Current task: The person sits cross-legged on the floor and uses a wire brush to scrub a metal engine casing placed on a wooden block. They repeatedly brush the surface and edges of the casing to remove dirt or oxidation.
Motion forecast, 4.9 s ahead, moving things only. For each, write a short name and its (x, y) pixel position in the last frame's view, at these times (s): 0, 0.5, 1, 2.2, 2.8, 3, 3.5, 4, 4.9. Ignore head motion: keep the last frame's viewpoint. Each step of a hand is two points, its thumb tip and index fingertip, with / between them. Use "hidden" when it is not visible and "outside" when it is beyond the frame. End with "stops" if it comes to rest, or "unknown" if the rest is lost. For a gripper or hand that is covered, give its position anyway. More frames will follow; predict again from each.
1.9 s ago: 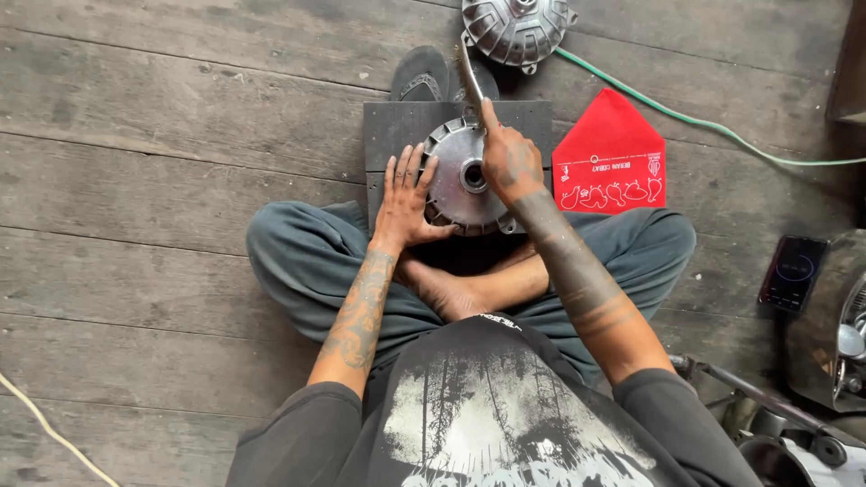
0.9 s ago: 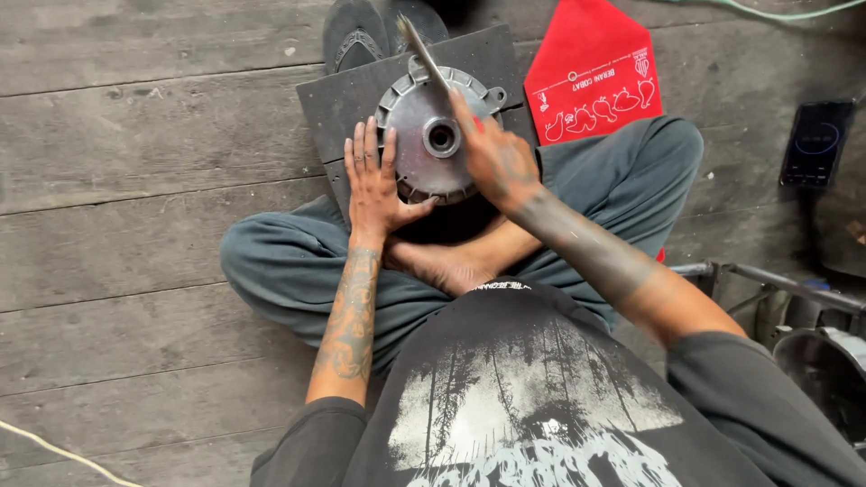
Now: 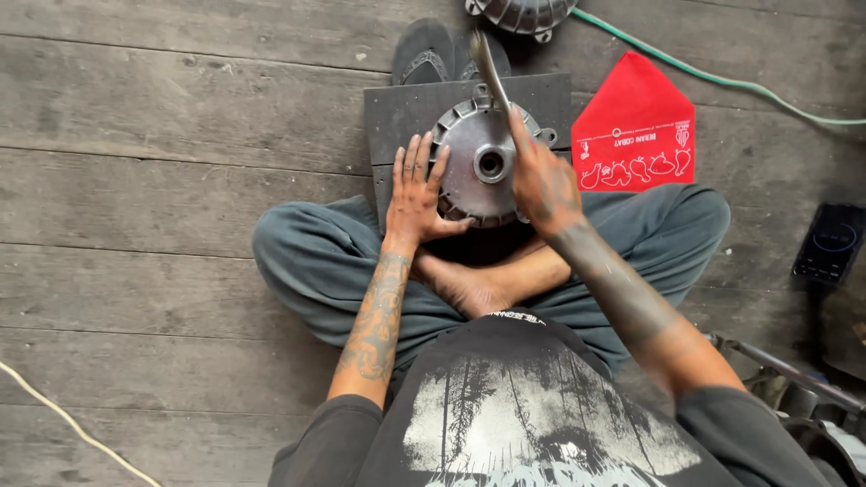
wire brush with red handle: (501, 100) (491, 80) (493, 78) (495, 75) (496, 77) (507, 113) (491, 74) (497, 85) (508, 118)
right hand: (524, 160)/(512, 111) (508, 131)/(505, 80) (514, 130)/(509, 79) (512, 125)/(503, 77) (513, 126)/(506, 77) (523, 162)/(517, 118) (511, 128)/(503, 77) (516, 133)/(509, 84) (527, 169)/(521, 124)

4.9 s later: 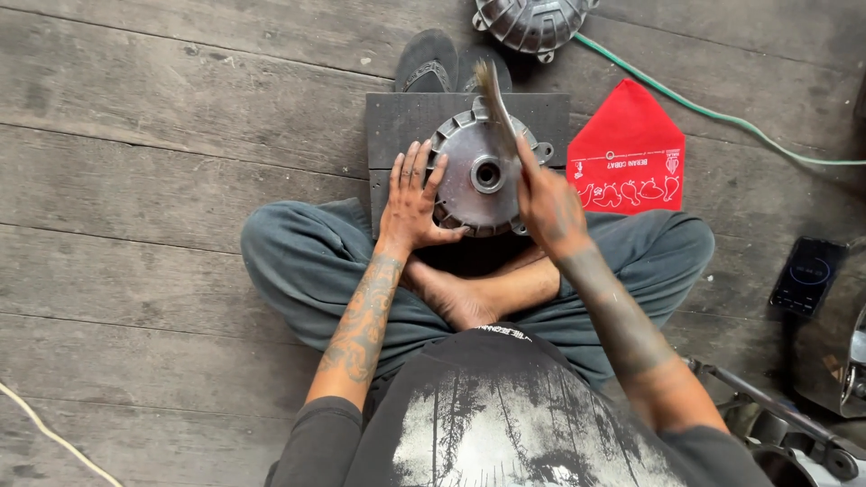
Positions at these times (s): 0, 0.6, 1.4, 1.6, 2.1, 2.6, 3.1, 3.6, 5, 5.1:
wire brush with red handle: (506, 130) (504, 119) (523, 161) (503, 88) (526, 143) (527, 164) (522, 155) (538, 107) (529, 177) (533, 149)
right hand: (521, 182)/(518, 137) (515, 171)/(515, 126) (531, 213)/(537, 166) (513, 145)/(515, 94) (531, 196)/(537, 151) (533, 214)/(540, 169) (527, 206)/(536, 162) (533, 162)/(548, 116) (530, 228)/(541, 185) (531, 201)/(545, 157)

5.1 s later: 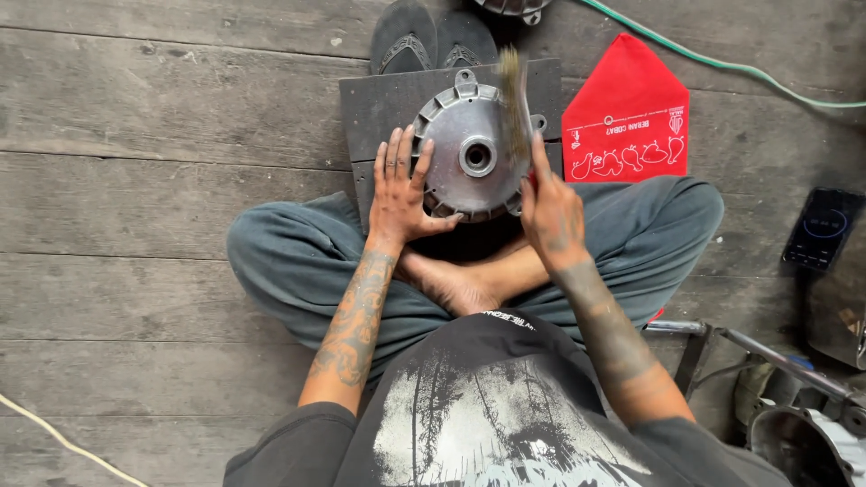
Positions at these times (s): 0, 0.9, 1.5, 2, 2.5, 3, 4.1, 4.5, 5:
wire brush with red handle: (522, 127) (525, 110) (518, 124) (518, 95) (520, 80) (524, 77) (524, 91) (526, 144) (522, 143)
right hand: (524, 183)/(536, 135) (527, 169)/(535, 119) (526, 185)/(532, 137) (522, 154)/(531, 103) (523, 139)/(531, 88) (527, 135)/(538, 83) (523, 150)/(539, 98) (528, 203)/(541, 153) (525, 205)/(537, 154)

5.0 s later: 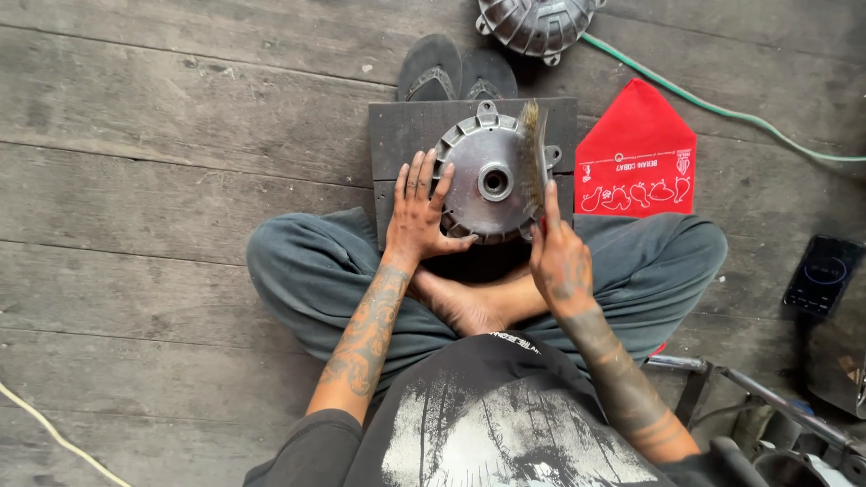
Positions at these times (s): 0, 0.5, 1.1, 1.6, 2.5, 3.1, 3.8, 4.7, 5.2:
wire brush with red handle: (536, 173) (537, 139) (544, 136) (542, 161) (537, 120) (540, 116) (545, 125) (541, 169) (538, 213)
round finned metal engine casing: (492, 179) (492, 180) (492, 179) (491, 181) (492, 179) (493, 177) (493, 176) (494, 183) (491, 204)
left hand: (478, 238)/(454, 164) (476, 238)/(452, 165) (477, 239)/(453, 165) (476, 240)/(453, 166) (476, 240)/(453, 165) (477, 237)/(453, 162) (478, 239)/(453, 162) (488, 245)/(451, 176) (487, 263)/(452, 190)
right hand: (535, 232)/(550, 185) (532, 198)/(549, 149) (540, 196)/(558, 148) (541, 219)/(554, 172) (535, 176)/(549, 129) (537, 174)/(551, 128) (541, 184)/(555, 136) (545, 226)/(559, 175) (548, 274)/(556, 227)

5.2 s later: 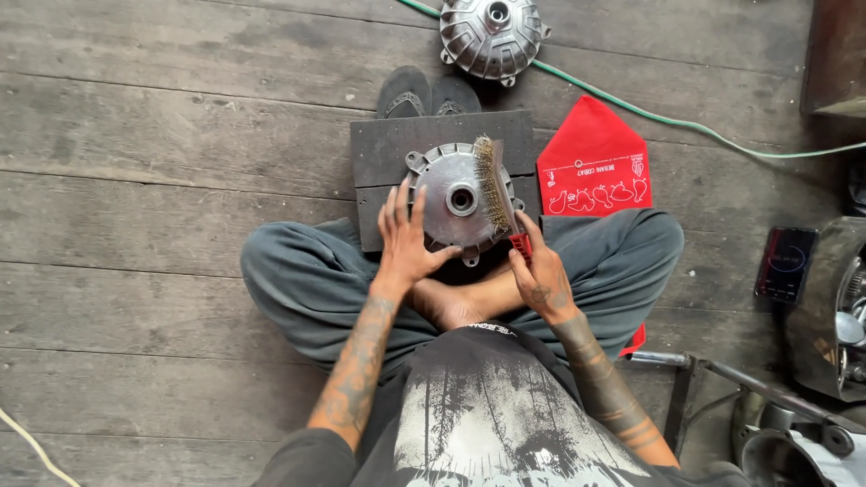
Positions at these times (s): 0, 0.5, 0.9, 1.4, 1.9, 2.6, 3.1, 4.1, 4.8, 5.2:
wire brush with red handle: (499, 200) (505, 205) (502, 193) (470, 122) (494, 171) (475, 133) (495, 170) (491, 142) (494, 169) (464, 118)
round finned metal engine casing: (460, 199) (465, 185) (466, 183) stops
left hand: (461, 254)/(424, 187) (472, 243)/(445, 169) (460, 207)/(438, 154) (457, 202)/(437, 151) stops
right hand: (513, 255)/(516, 211) (522, 251)/(521, 216) (525, 239)/(517, 206) (485, 166)/(478, 125) (518, 212)/(508, 179) (495, 175)/(487, 138) (515, 214)/(507, 180) (509, 188)/(501, 153) (509, 213)/(503, 175) (484, 165)/(477, 126)

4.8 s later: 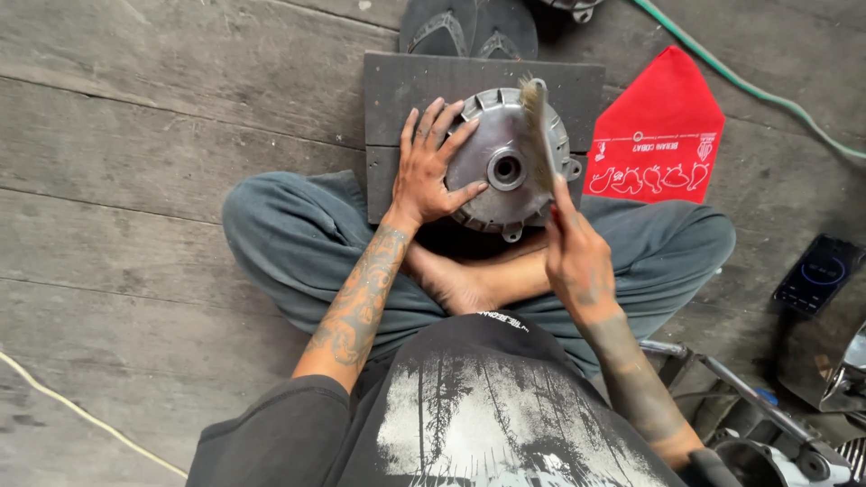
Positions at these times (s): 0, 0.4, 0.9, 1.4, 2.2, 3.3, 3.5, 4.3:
wire brush with red handle: (544, 162) (520, 87) (519, 77) (529, 96) (531, 122) (515, 72) (546, 171) (525, 81)
right hand: (550, 220)/(554, 174) (533, 155)/(535, 103) (534, 145)/(533, 92) (539, 163)/(545, 111) (538, 187)/(543, 136) (532, 148)/(535, 91) (558, 232)/(562, 183) (536, 144)/(538, 90)

